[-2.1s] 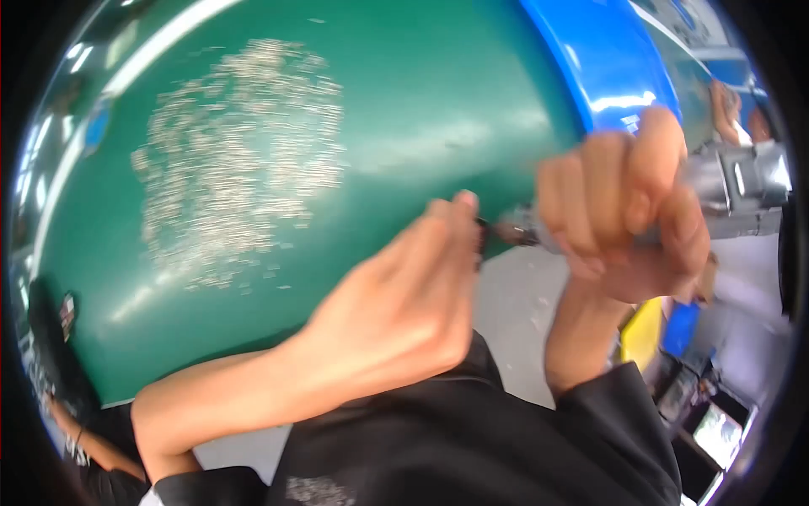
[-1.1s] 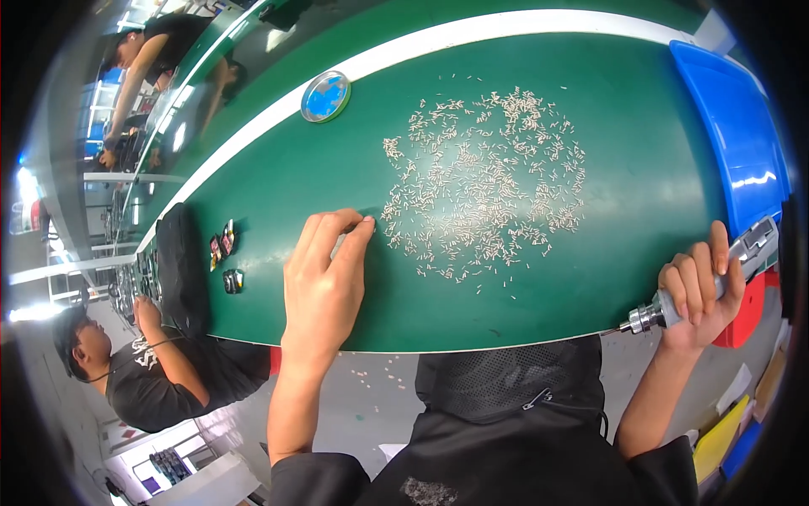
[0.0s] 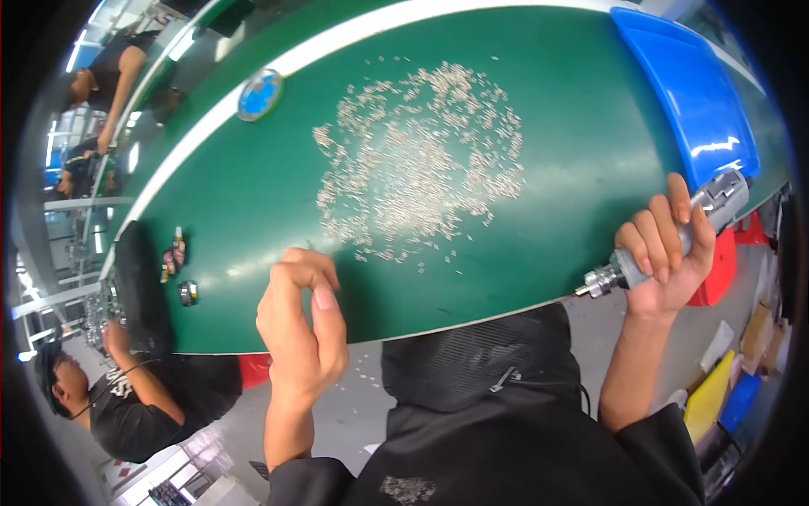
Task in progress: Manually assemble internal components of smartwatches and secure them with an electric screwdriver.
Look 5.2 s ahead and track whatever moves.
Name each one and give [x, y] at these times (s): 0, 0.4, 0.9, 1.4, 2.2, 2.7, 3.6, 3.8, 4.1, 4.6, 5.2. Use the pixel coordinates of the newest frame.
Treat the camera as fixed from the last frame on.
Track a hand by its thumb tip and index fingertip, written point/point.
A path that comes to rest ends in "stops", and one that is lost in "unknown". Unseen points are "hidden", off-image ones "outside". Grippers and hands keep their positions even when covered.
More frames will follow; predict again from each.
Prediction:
grey electric screwdriver: [664, 243] [644, 290] [649, 298] [663, 257] [672, 225] [677, 219] [667, 276] [657, 281] [656, 280] [717, 247] [703, 238]
black smartwatch case with red board: hidden hidden hidden hidden outside outside [618, 216] [623, 222] [618, 233] [610, 246] [610, 246]
tiny silver screw: hidden [471, 332] [488, 324] [517, 298] hidden hidden hidden hidden hidden [636, 247] hidden
left hand: [327, 281]/[326, 283] [462, 330]/[471, 327] [483, 317]/[481, 319] [443, 294]/[426, 277] outside outside [567, 243]/[590, 211] [573, 246]/[593, 221] [568, 258]/[592, 233] [556, 266]/[588, 236] [564, 269]/[586, 243]
right hand: [705, 203]/[693, 219] [748, 227]/[726, 241] [747, 253]/[721, 266] [729, 203]/[711, 221] [676, 211]/[663, 214] [676, 214]/[661, 218] [664, 282]/[652, 288] [634, 284]/[623, 280] [635, 279]/[623, 279] [772, 222]/[752, 226] [760, 204]/[740, 211]

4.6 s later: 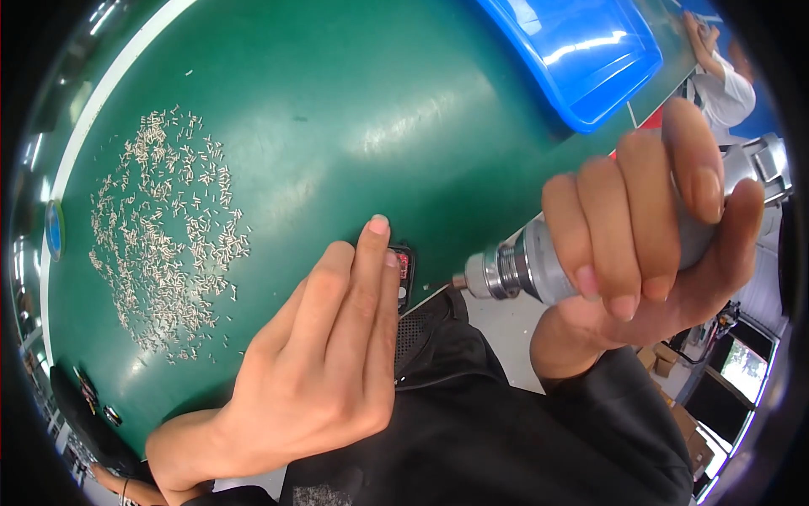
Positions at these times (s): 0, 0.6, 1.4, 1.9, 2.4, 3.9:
grey electric screwdriver: [619, 240] [585, 217] [549, 343] [505, 239] [492, 240] [406, 412]
black smartwatch case with red board: [399, 275] [411, 273] [396, 290] [114, 366] [85, 378] [85, 378]
left hand: [350, 302]/[372, 258] [364, 300]/[378, 262] [354, 334]/[362, 295] [120, 392]/[95, 373] [139, 341]/[131, 332] [255, 438]/[282, 429]
right hand: [749, 184]/[706, 201] [719, 144]/[674, 166] [632, 429]/[606, 333] [585, 160]/[565, 179] [555, 159]/[541, 184] [628, 445]/[521, 460]

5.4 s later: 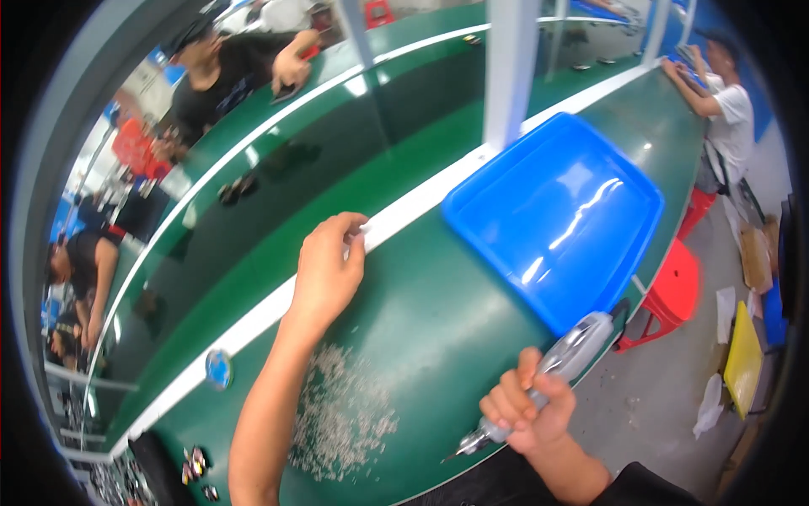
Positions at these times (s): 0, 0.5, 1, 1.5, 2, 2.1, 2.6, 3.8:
grey electric screwdriver: [537, 392] [533, 371] [534, 370] [539, 354] [544, 338] [545, 335] [536, 417] [517, 443]
black smartwatch case with red board: hidden hidden [485, 111] [499, 114] [435, 113] [387, 139] [456, 402] [466, 421]
left hand: [355, 241]/[360, 223] [370, 219]/[375, 199] [467, 146]/[475, 112] [498, 123]/[489, 103] [439, 123]/[436, 113] [399, 148]/[397, 136] [451, 420]/[460, 394] [448, 436]/[456, 413]
right hand: [543, 372]/[531, 383] [503, 382]/[498, 389] [533, 381]/[522, 393] [550, 359]/[541, 371] [542, 366]/[532, 373] [538, 363]/[529, 368] [544, 398]/[539, 408] [495, 442]/[489, 444]

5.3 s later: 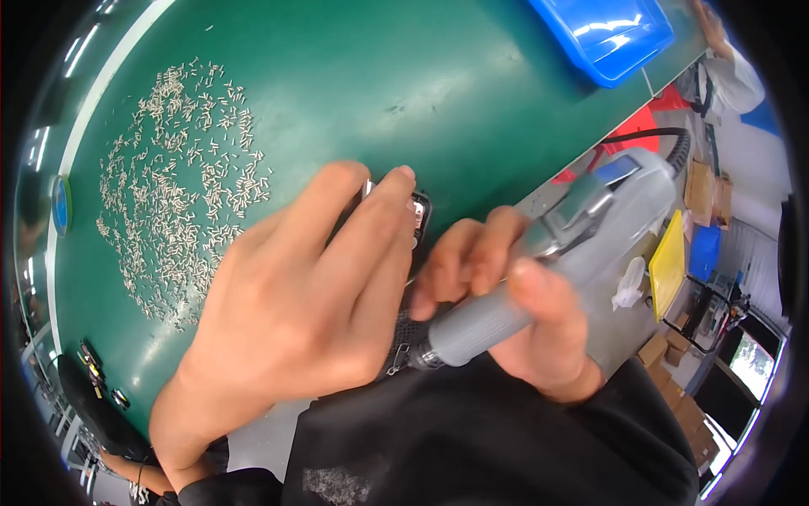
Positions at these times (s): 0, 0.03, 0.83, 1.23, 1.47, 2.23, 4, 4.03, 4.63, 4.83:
grey electric screwdriver: [537, 272] [545, 270] [609, 164] [576, 190] [577, 204] [601, 183] [514, 196] [513, 197] [519, 196] [504, 189]
black smartwatch case with red board: [412, 220] [410, 219] [410, 230] [416, 232] [418, 225] [131, 327] [106, 365] stops
left hand: [365, 264]/[387, 202] [363, 264]/[385, 203] [374, 275]/[391, 203] [379, 274]/[390, 209] [381, 265]/[399, 205] [140, 351]/[103, 336] [177, 368]/[146, 359] [180, 367]/[150, 356] [164, 381]/[216, 389] [166, 370]/[209, 400]
right hand: [542, 262]/[486, 274] [569, 254]/[508, 269] [745, 101]/[665, 85] [673, 57]/[601, 83] [650, 54]/[610, 97] [671, 71]/[659, 92] [596, 91]/[571, 119] [593, 92]/[569, 121] [592, 99]/[564, 121] [582, 97]/[558, 118]

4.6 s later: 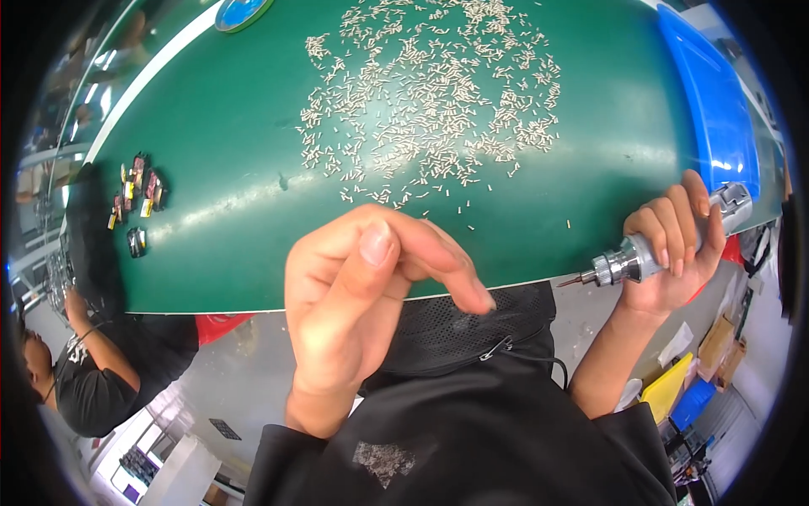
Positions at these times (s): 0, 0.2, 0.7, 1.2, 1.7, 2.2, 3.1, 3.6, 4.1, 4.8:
grey electric screwdriver: [670, 240] [661, 234] [674, 240] [675, 241] [683, 236] [655, 217] [674, 210] [689, 211] [669, 223] [674, 236]
left hand: [367, 217]/[439, 261] [368, 208]/[424, 269] [397, 239]/[426, 287] [511, 271]/[495, 287] [526, 247]/[554, 219] [519, 227]/[543, 203] unknown
right hand: [721, 206]/[708, 210] [717, 203]/[705, 208] [719, 204]/[706, 210] [709, 206]/[705, 212] [703, 208]/[690, 218] [671, 196]/[658, 205] [670, 194]/[662, 199] [666, 209]/[656, 210] [686, 205]/[671, 213] [703, 215]/[693, 223]

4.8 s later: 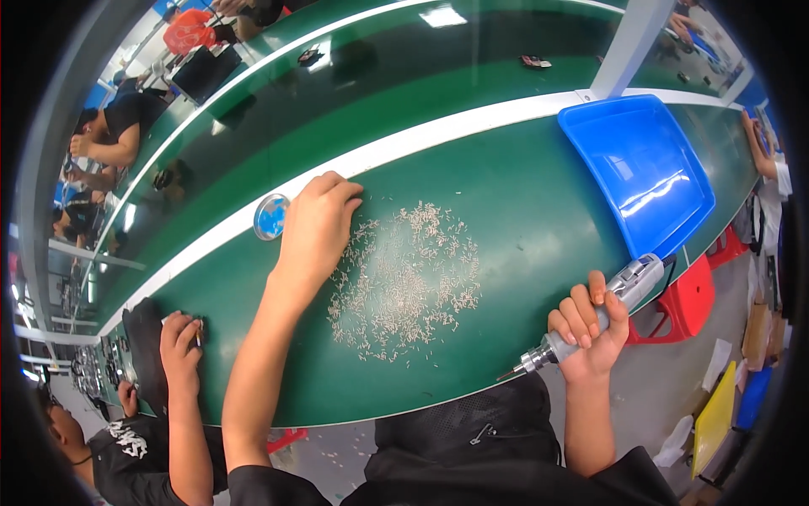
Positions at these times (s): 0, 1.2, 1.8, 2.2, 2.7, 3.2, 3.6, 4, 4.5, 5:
grey electric screwdriver: [588, 319] [662, 259] [676, 260] [671, 255] [666, 275] [651, 264] [637, 266] [621, 291] [615, 289] [619, 312]
black smartwatch case with red board: [536, 61] [536, 61] [536, 61] [536, 61] [536, 61] [536, 61] [536, 61] [536, 61] [441, 76] [530, 269]
tiny silver screw: hidden [485, 287] [505, 286] [510, 280] [507, 290] [515, 283] [513, 291] [523, 323] [524, 323] hidden
left hand: [355, 199]/[356, 187] [468, 271]/[477, 267] [490, 279]/[499, 275] [495, 279]/[504, 278] [494, 294]/[489, 294] [496, 290]/[496, 287] [452, 222]/[449, 200] [465, 85]/[446, 69] [454, 72]/[451, 54] [534, 273]/[555, 239]
right hand: [614, 289]/[603, 301] [718, 221]/[703, 231] [732, 221]/[715, 227] [724, 218]/[709, 223] [724, 241]/[709, 246] [705, 220]/[699, 227] [672, 235]/[662, 240] [631, 270]/[622, 276] [617, 276]/[612, 278] [632, 286]/[624, 296]

